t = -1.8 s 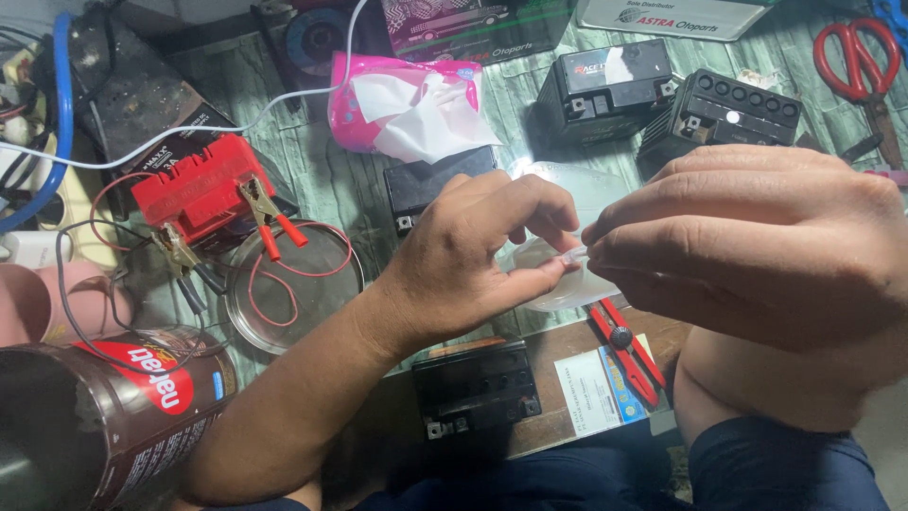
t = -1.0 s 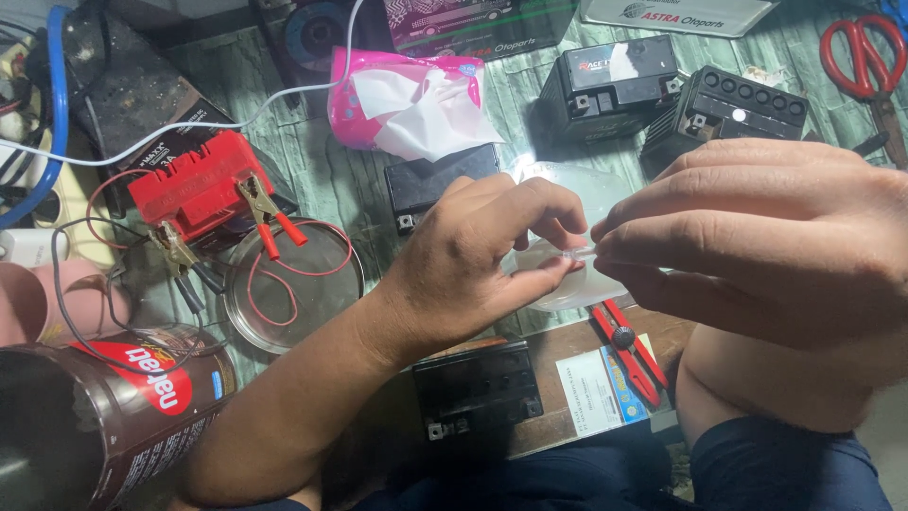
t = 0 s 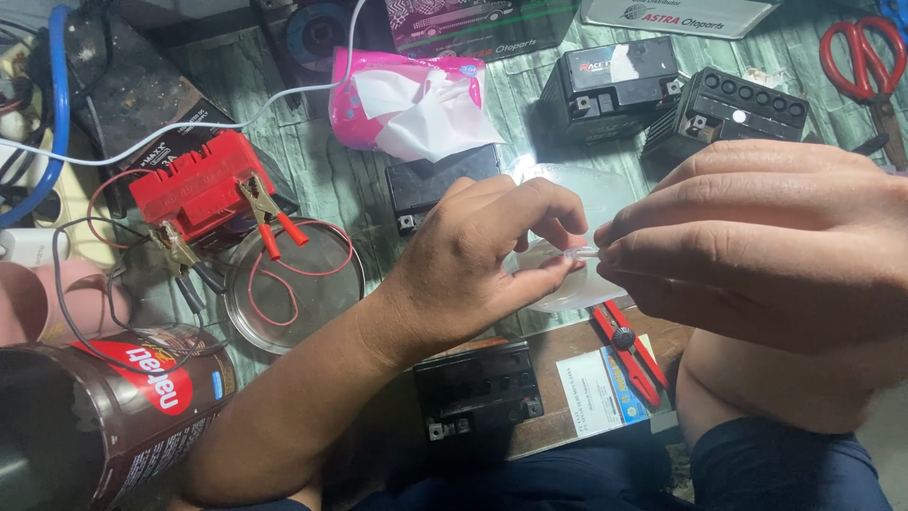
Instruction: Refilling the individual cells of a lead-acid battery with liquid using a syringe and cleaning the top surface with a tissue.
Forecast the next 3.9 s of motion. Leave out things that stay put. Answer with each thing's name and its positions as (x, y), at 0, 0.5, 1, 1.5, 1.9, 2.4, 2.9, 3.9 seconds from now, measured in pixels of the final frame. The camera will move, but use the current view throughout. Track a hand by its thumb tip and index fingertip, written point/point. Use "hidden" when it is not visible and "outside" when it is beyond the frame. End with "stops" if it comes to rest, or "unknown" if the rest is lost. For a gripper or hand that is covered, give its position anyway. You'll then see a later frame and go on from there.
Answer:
right hand: (611, 287)/(613, 258) (619, 300)/(609, 260) (621, 295)/(618, 262) (615, 300)/(618, 260) (617, 301)/(618, 259) (626, 308)/(618, 258) (637, 315)/(622, 260) (643, 325)/(640, 263)

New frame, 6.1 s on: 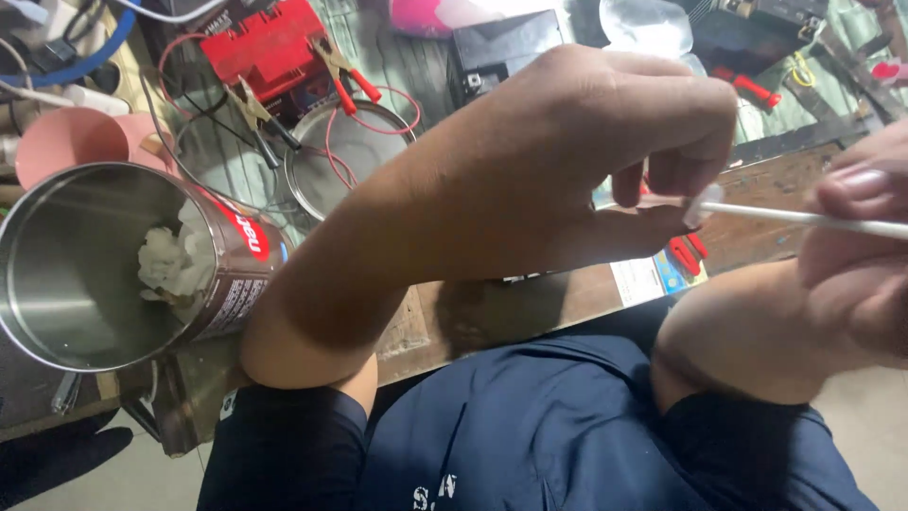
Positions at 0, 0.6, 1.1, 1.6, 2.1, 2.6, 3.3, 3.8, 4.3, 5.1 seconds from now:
small clear syringe with white plunger: (702, 206) (646, 224) (625, 220) (603, 220) stops
left hand: (676, 206)/(672, 198) (616, 229)/(597, 232) (595, 219)/(583, 227) (580, 216)/(565, 224) (555, 221)/(545, 230) (563, 216)/(545, 227) (556, 210)/(542, 228) (571, 216)/(545, 230) (583, 221)/(550, 235) (586, 233)/(566, 230)
right hand: outside/(854, 196) (685, 217)/(789, 191) (661, 215)/(752, 190) (620, 204)/(709, 199) (610, 213)/(693, 200) (597, 210)/(685, 206) (597, 207)/(679, 204) (605, 208)/(683, 191) (604, 204)/(684, 190) (600, 209)/(672, 199)

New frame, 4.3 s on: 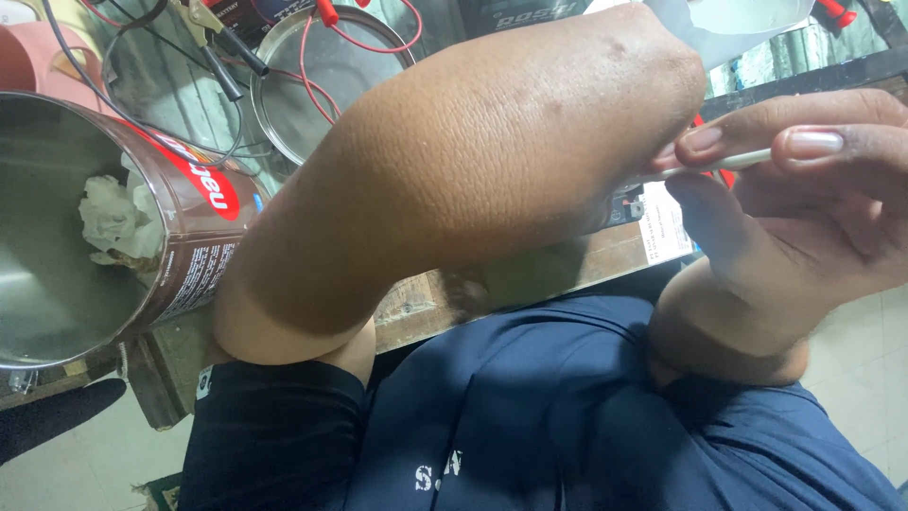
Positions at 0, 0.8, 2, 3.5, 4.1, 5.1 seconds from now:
small clear syringe with white plunger: (657, 175) (651, 176) (645, 177) (647, 182) (646, 182) (638, 182)
left hand: (627, 178)/(589, 198) (628, 193)/(606, 190) (634, 202)/(604, 195) (626, 201)/(602, 194) (629, 202)/(600, 193) (632, 192)/(607, 198)
right hand: (664, 159)/(794, 147) (652, 164)/(766, 158) (639, 171)/(745, 158) (642, 178)/(711, 166) (638, 173)/(694, 174) (626, 178)/(674, 180)

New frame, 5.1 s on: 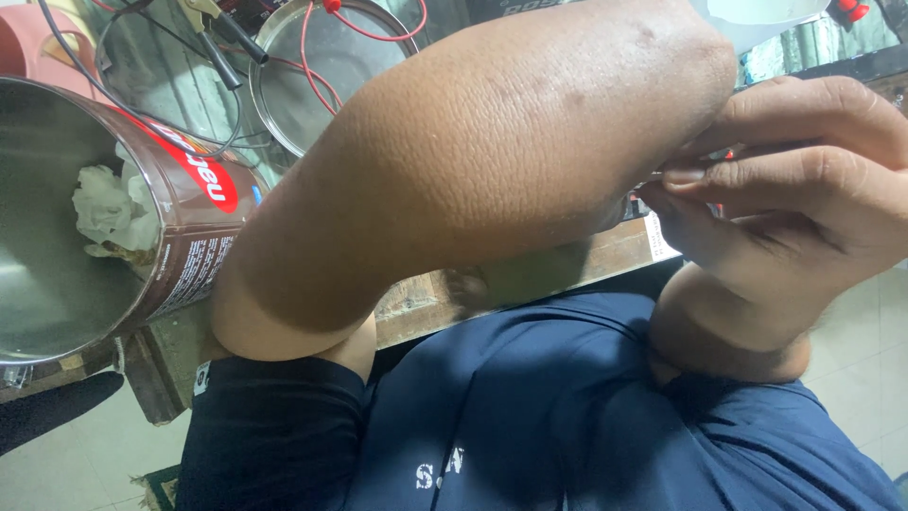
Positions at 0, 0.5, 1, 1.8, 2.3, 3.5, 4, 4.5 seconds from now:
small clear syringe with white plunger: (650, 177) (647, 178) (655, 181) (669, 186) (671, 107) (461, 126) (459, 112) (467, 111)
left hand: (643, 187)/(618, 194) (623, 191)/(611, 198) (624, 194)/(612, 195) (630, 188)/(673, 159) (656, 129)/(669, 90) (468, 137)/(441, 143) (460, 122)/(438, 127) (464, 121)/(439, 126)
right hand: (637, 173)/(686, 176) (634, 180)/(672, 188) (637, 175)/(665, 184) (665, 180)/(704, 182) (884, 172)/(904, 131) unknown

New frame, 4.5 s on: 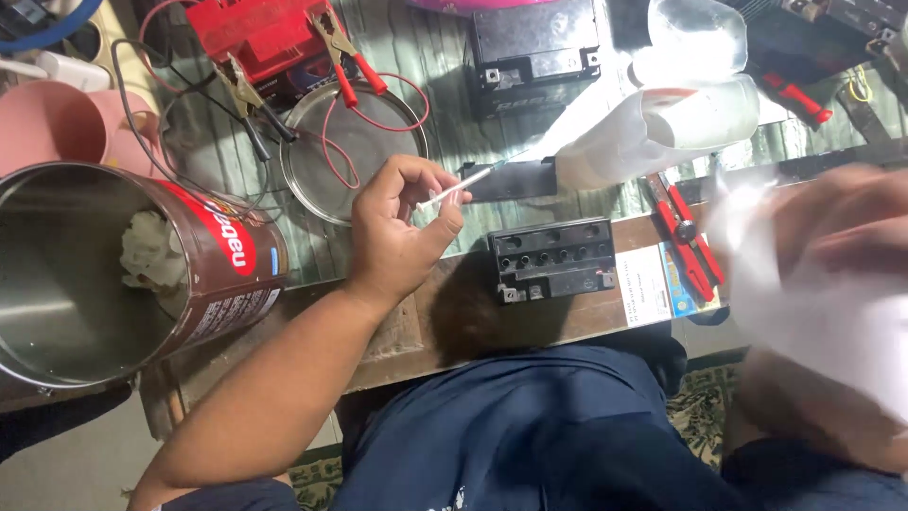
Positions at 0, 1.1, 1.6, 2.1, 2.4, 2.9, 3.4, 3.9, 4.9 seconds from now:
white tissue: (794, 284) (550, 255) (514, 260) (520, 259) (591, 213) (610, 267) (537, 245) (669, 242) (507, 263)
right hand: (816, 167)/(745, 83) (558, 265)/(539, 260) (554, 293)/(522, 272) (579, 278)/(525, 262) (616, 232)/(574, 216) (626, 258)/(613, 245) (556, 283)/(538, 254) (694, 254)/(672, 238) (544, 294)/(522, 260)

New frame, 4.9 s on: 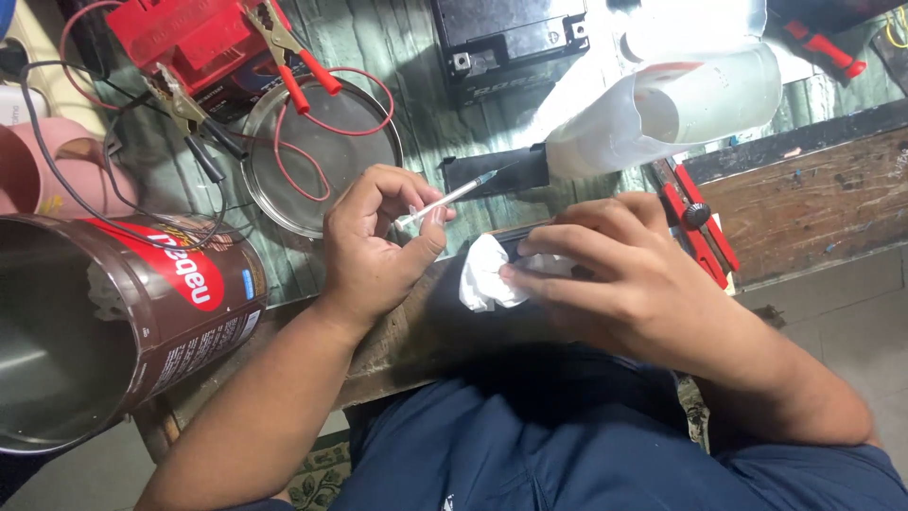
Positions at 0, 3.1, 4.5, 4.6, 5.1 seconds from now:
small clear syringe with white plunger: (445, 200) hidden (721, 49) stops
left hand: (440, 210)/(419, 214) (769, 31)/outside (708, 66)/outside (710, 67)/outside (707, 75)/(728, 10)
right hand: (537, 305)/(508, 275) (816, 22)/(791, 9) (777, 75)/(747, 46) (777, 74)/(748, 45) (791, 76)/(750, 47)

